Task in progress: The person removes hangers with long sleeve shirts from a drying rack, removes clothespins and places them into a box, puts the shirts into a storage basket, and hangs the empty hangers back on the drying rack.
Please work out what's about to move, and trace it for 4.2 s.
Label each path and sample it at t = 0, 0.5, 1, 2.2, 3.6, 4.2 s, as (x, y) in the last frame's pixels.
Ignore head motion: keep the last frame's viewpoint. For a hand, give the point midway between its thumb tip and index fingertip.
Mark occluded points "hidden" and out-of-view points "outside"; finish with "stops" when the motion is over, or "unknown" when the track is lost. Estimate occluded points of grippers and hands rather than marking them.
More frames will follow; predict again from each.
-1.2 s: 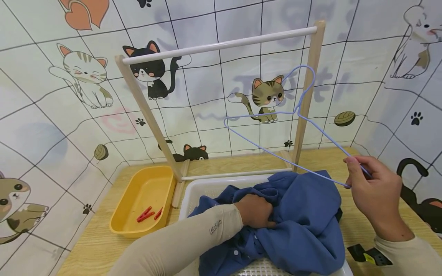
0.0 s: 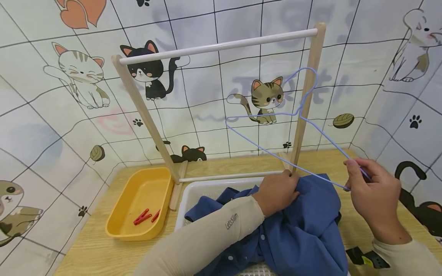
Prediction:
light blue wire hanger: (296, 136) (297, 136) (297, 134) (295, 135) (292, 138) (282, 100)
blue long sleeve shirt: (282, 230) (283, 230) (280, 232) (276, 240) (272, 241) (273, 242)
left hand: (301, 186) (300, 183) (293, 189) (285, 220) (286, 215) (282, 219)
right hand: (351, 162) (351, 162) (353, 161) (350, 162) (347, 164) (343, 128)

